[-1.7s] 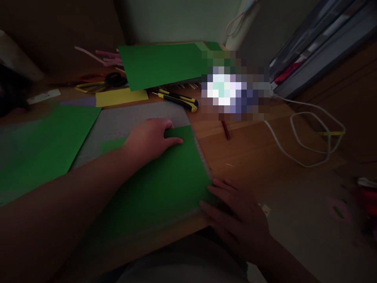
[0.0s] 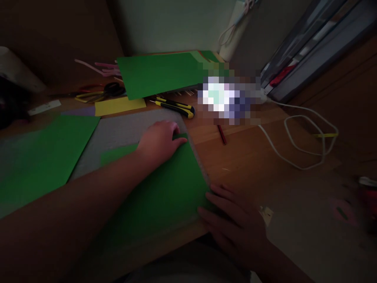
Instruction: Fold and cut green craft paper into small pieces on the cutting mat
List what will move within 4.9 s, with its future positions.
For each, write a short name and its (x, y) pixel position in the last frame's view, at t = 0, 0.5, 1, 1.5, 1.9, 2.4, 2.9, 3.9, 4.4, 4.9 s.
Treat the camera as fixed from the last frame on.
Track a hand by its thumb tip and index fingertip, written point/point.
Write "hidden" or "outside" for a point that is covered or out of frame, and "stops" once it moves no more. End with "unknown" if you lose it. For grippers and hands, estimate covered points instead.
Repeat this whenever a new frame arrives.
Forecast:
green paper sheet: (153, 187) (156, 191) (150, 176) (154, 177) (151, 179) stops
red pencil: (221, 134) (221, 134) (221, 134) (221, 134) (221, 134) (221, 134) (218, 128) (216, 110) (214, 135) (214, 135)
left hand: (186, 139)/(177, 136) (191, 153)/(187, 148) (204, 204)/(195, 168) (180, 226)/(200, 213) unknown
right hand: (212, 221)/(201, 211) (213, 222)/(201, 212) (235, 221)/(215, 205) (222, 217)/(208, 204) (221, 217)/(209, 205) (222, 218)/(208, 204) (218, 138)/(228, 144) (220, 117)/(212, 110) (195, 130)/(203, 145) (196, 134)/(210, 147)

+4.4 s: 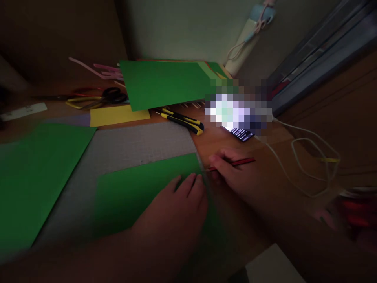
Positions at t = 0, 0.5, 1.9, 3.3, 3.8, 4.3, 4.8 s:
left hand: (201, 219)/(207, 191) (200, 220)/(207, 191) (202, 224)/(207, 192) (198, 225)/(207, 192) stops
right hand: (211, 154)/(218, 170) (210, 157)/(227, 174) (220, 148)/(218, 163) (211, 159)/(228, 174) stops

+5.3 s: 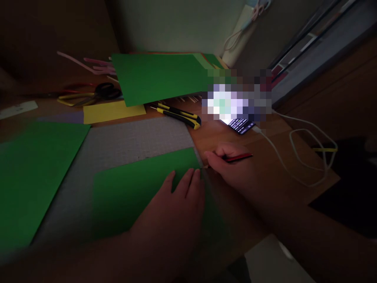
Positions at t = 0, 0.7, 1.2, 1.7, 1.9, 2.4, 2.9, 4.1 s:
green paper sheet: (151, 199) (151, 199) (151, 199) (157, 205) (156, 213) (158, 202) (153, 195) (137, 198)
red pencil: (232, 160) hidden hidden hidden outside outside outside hidden
left hand: (197, 219)/(205, 184) (204, 221)/(206, 185) (206, 223)/(207, 185) (151, 173)/(138, 165) (135, 178)/(126, 183) (98, 251)/(109, 204) (112, 272)/(112, 221) outside/(94, 255)

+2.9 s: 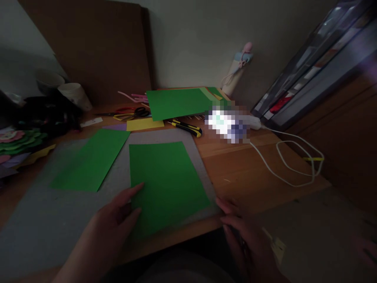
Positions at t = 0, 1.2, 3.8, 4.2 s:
green paper sheet: (165, 182) (154, 179) (146, 185) (162, 198)
left hand: (142, 205)/(140, 186) (138, 221)/(137, 188) (162, 132)/(158, 137) (184, 153)/(182, 154)
right hand: (229, 231)/(221, 224) (222, 229)/(214, 217) (234, 228)/(222, 218) (235, 231)/(223, 218)

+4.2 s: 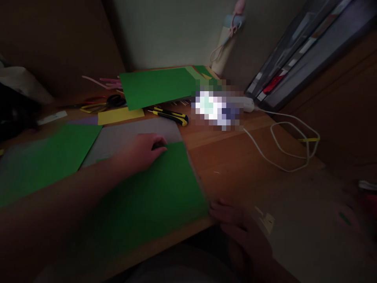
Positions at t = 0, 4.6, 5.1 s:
green paper sheet: (146, 200) (149, 192) (149, 191)
left hand: (166, 148)/(165, 149) (176, 145)/(167, 145) (177, 145)/(167, 145)

